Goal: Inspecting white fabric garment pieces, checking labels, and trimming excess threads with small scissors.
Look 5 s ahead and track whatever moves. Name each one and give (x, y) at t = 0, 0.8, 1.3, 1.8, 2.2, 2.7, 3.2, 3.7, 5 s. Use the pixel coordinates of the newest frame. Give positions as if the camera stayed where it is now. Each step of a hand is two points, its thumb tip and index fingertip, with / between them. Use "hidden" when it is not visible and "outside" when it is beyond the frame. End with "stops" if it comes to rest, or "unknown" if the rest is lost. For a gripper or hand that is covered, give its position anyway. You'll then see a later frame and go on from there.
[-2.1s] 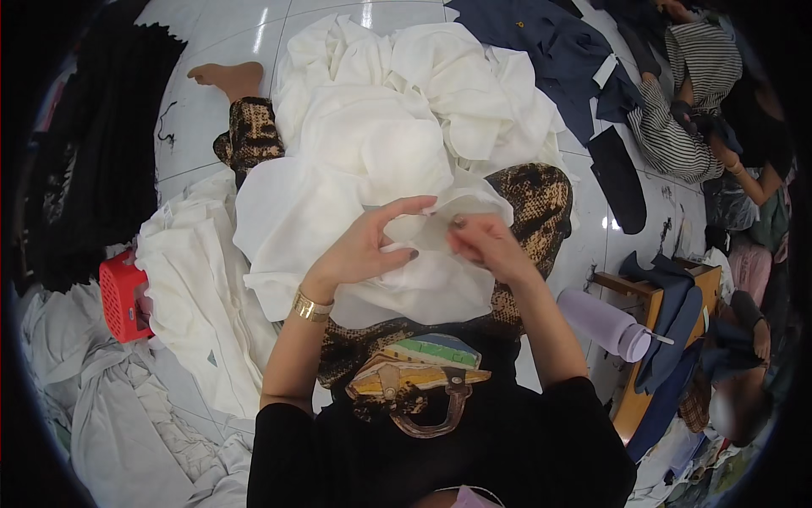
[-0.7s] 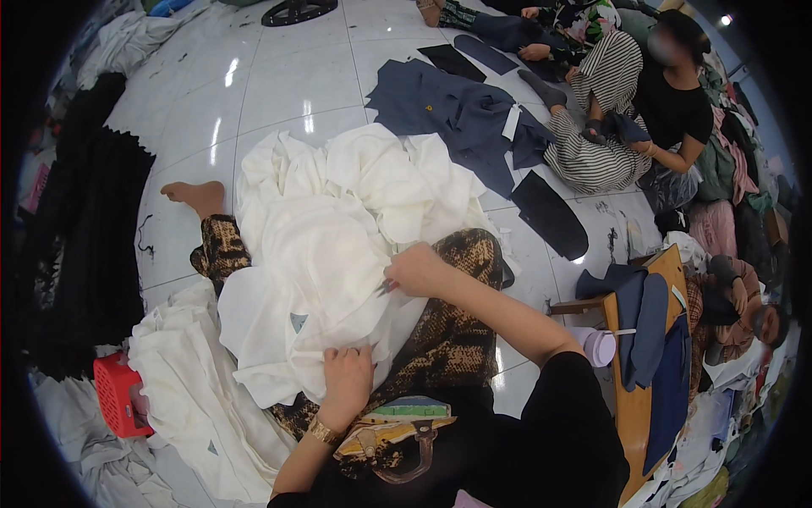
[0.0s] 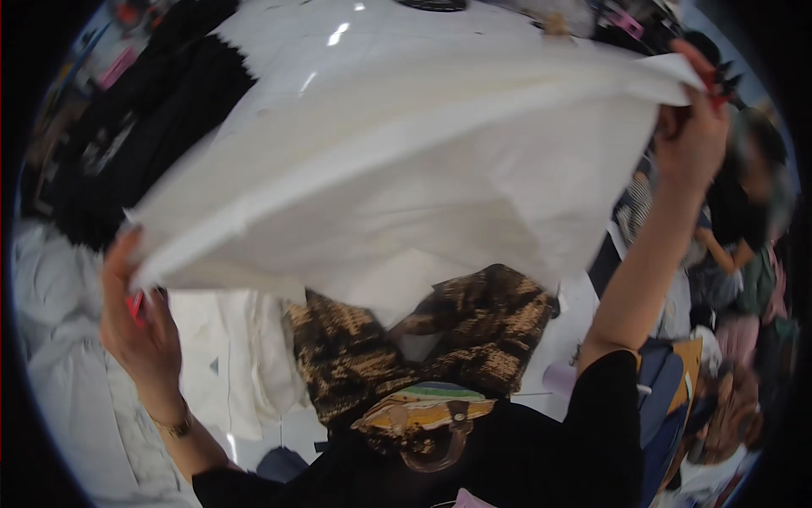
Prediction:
red thread snips: (713, 91) (156, 152) (192, 178) (140, 170) (110, 167) (274, 209) (502, 234) (417, 259) (495, 230)
white garment piece with triangle label: (425, 184) (102, 307) (164, 308) (153, 327) (83, 298) (281, 220) stops
white garment piece with triangle label: hidden (362, 256) (362, 256) (362, 256) (362, 256) (362, 256) (418, 231) (426, 223) (480, 241)
left hand: (146, 271)/(133, 236) (133, 468)/(134, 467) (157, 465)/(158, 464) (81, 436)/(82, 437) (131, 469)/(128, 470) (257, 418)/(246, 416) (383, 273)/(382, 254) (373, 257)/(375, 255) (376, 259)/(382, 246)
right hand: (687, 75)/(685, 60) (149, 159)/(143, 156) (197, 199)/(183, 195) (93, 160)/(103, 155) (110, 202)/(109, 190) (273, 222)/(272, 218) (482, 228)/(479, 230) (395, 265)/(403, 238) (487, 226)/(494, 209)

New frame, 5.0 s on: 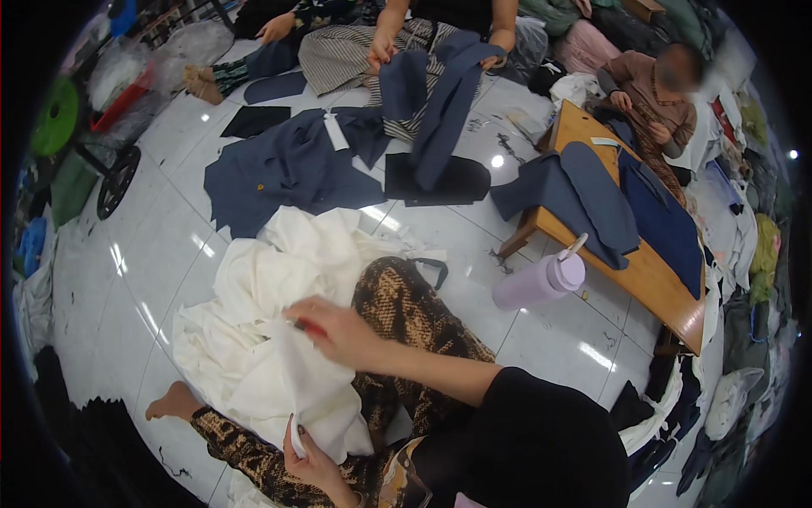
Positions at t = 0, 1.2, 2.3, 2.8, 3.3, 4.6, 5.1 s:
red thread snips: (311, 329) (308, 403) (322, 371) (634, 195) (649, 206) hidden (649, 163)
slate blue rounded fabric pieces: (577, 201) (577, 201) (577, 201) (577, 201) (583, 198) (573, 194) (594, 191)
left hand: (299, 433)/(290, 421) (308, 425)/(295, 419) (317, 414)/(316, 415) (339, 408)/(337, 411) (334, 410)/(332, 413) (342, 409)/(340, 411) (336, 410)/(332, 411)
right hand: (303, 335)/(289, 320) (301, 410)/(288, 405) (327, 376)/(312, 366) (622, 195)/(630, 197) (638, 201)/(642, 204) (647, 208)/(650, 202) (642, 164)/(642, 164)

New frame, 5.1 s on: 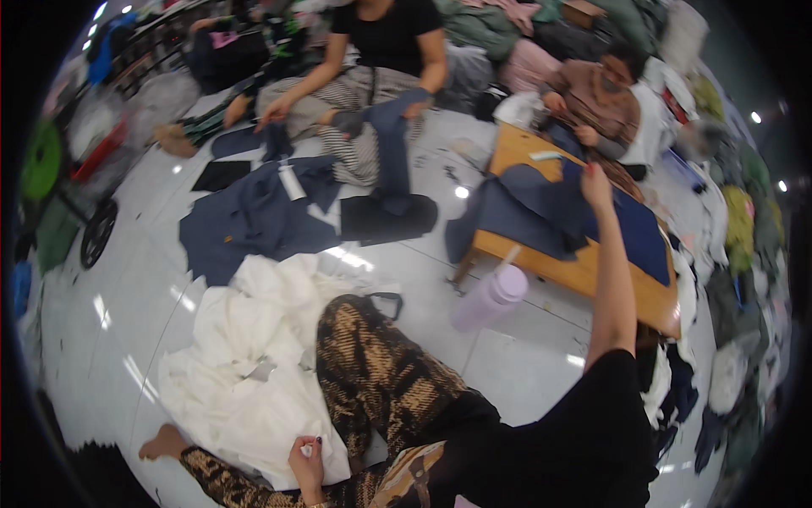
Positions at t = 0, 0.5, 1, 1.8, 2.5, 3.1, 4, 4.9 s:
red thread snips: (590, 168) (538, 100) (429, 42) (393, 58) (371, 52) (272, 72) (311, 205) (456, 275)
slate blue rounded fabric pieces: (533, 206) (502, 146) (376, 126) (311, 184) (261, 182) (258, 214) (199, 225) (375, 245)
left hand: (316, 443)/(313, 444) (343, 289)/(337, 275) (396, 169)/(367, 153) (232, 191)/(247, 210) (178, 166)/(178, 183) (214, 158)/(213, 169) (139, 147)/(147, 159) (366, 312)/(372, 303)
right hand: (582, 170)/(584, 170) (531, 79)/(520, 81) (421, 3)/(400, 8) (372, 58)/(372, 67) (350, 52)/(347, 61) (260, 82)/(267, 76) (285, 213)/(288, 203) (441, 274)/(438, 254)

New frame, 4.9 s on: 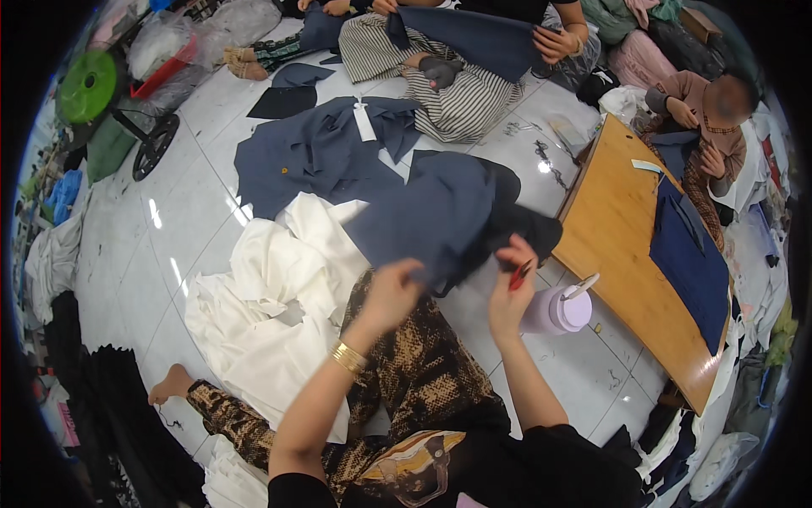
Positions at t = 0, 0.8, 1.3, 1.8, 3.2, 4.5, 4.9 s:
red thread snips: (519, 276) (377, 310) (359, 348) (306, 401) (332, 332) (278, 203) (294, 366)
white garment piece with triangle label: (282, 368) (282, 368) (291, 374) (279, 380) (271, 392) (277, 387) (273, 383)
slate blue rounded fabric pieces: (438, 222) (464, 181) stops
left hand: (412, 286)/(421, 278) (421, 413)/(415, 386) (324, 406)/(310, 397) (280, 413)/(277, 417) (291, 421)/(288, 424) (331, 403)/(327, 396) (292, 412)/(285, 408)
right hand: (503, 269)/(507, 247) (379, 315)/(362, 296) (356, 355)/(340, 341) (299, 411)/(291, 406) (332, 335)/(316, 327) (281, 220)/(269, 215) (287, 381)/(286, 385)

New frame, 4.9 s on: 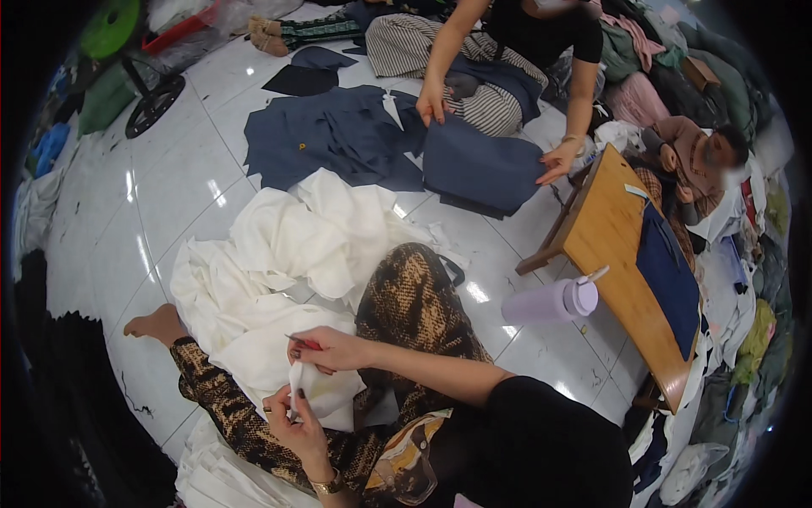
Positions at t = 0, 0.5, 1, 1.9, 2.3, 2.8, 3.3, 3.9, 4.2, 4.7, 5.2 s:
red thread snips: (307, 343) (325, 338) (327, 334) (401, 306) (401, 301) (351, 323) (359, 207) (334, 193) (347, 259) (330, 287) (320, 290)
white garment piece with triangle label: (292, 358) (288, 358) (286, 359) (325, 350) (316, 352) (283, 366) (269, 239) (287, 352) (290, 369) (295, 356) (303, 328)
left hand: (298, 395)/(291, 391) (308, 402)/(301, 396) (307, 394)/(294, 389) (416, 401)/(400, 392) (336, 373)/(312, 357) (250, 370)/(245, 373) (281, 314)/(228, 289) (250, 386)/(243, 384) (285, 354)/(270, 355) (289, 292)/(283, 291) (272, 292)/(268, 295)
right hand: (298, 359)/(295, 364) (316, 348)/(300, 346) (319, 342)/(305, 342) (382, 285)/(373, 289) (384, 276)/(374, 281) (330, 327)/(315, 308) (256, 203)/(259, 168) (318, 200)/(321, 194) (335, 273)/(341, 254) (317, 294)/(315, 286) (306, 292)/(308, 290)

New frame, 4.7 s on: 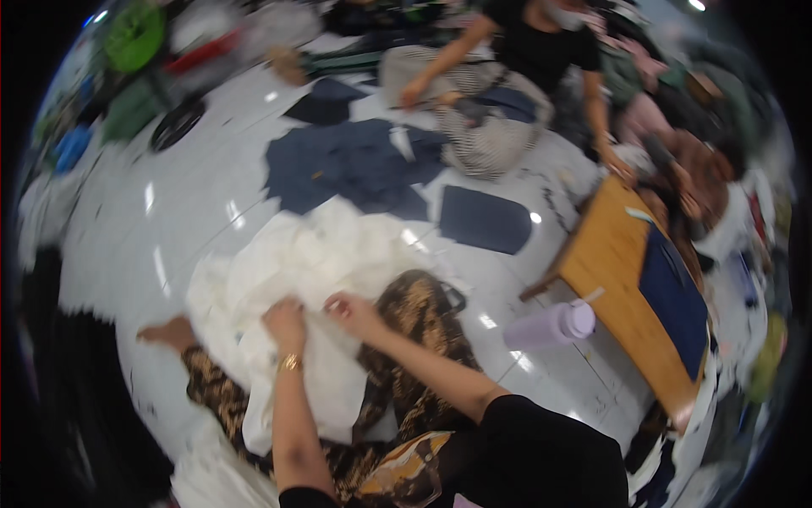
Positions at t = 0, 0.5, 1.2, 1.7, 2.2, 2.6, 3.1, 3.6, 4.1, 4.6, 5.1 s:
red thread snips: (340, 305) (330, 307) (324, 338) (327, 323) (337, 321) (338, 322) (367, 296) (457, 236) (482, 215) (494, 194) (466, 220)
white garment piece with triangle label: (302, 368) (311, 342) (307, 366) (317, 375) (307, 372) (311, 364) (311, 361) stops
left hand: (301, 308)/(296, 307) (284, 306)/(280, 308) (305, 349)/(307, 336) (317, 361)/(315, 345) (328, 362)/(329, 347) (323, 360)/(323, 345) (322, 362)/(323, 346) (320, 367)/(323, 357) stops
right hand: (327, 311)/(326, 303) (317, 308)/(319, 307) (321, 336)/(310, 335) (311, 331)/(312, 332) (321, 331)/(324, 332) (323, 332)/(327, 332) (353, 295)/(357, 293) (452, 240)/(456, 233) (473, 215)/(473, 216) (485, 202)/(485, 202) (459, 226)/(459, 223)

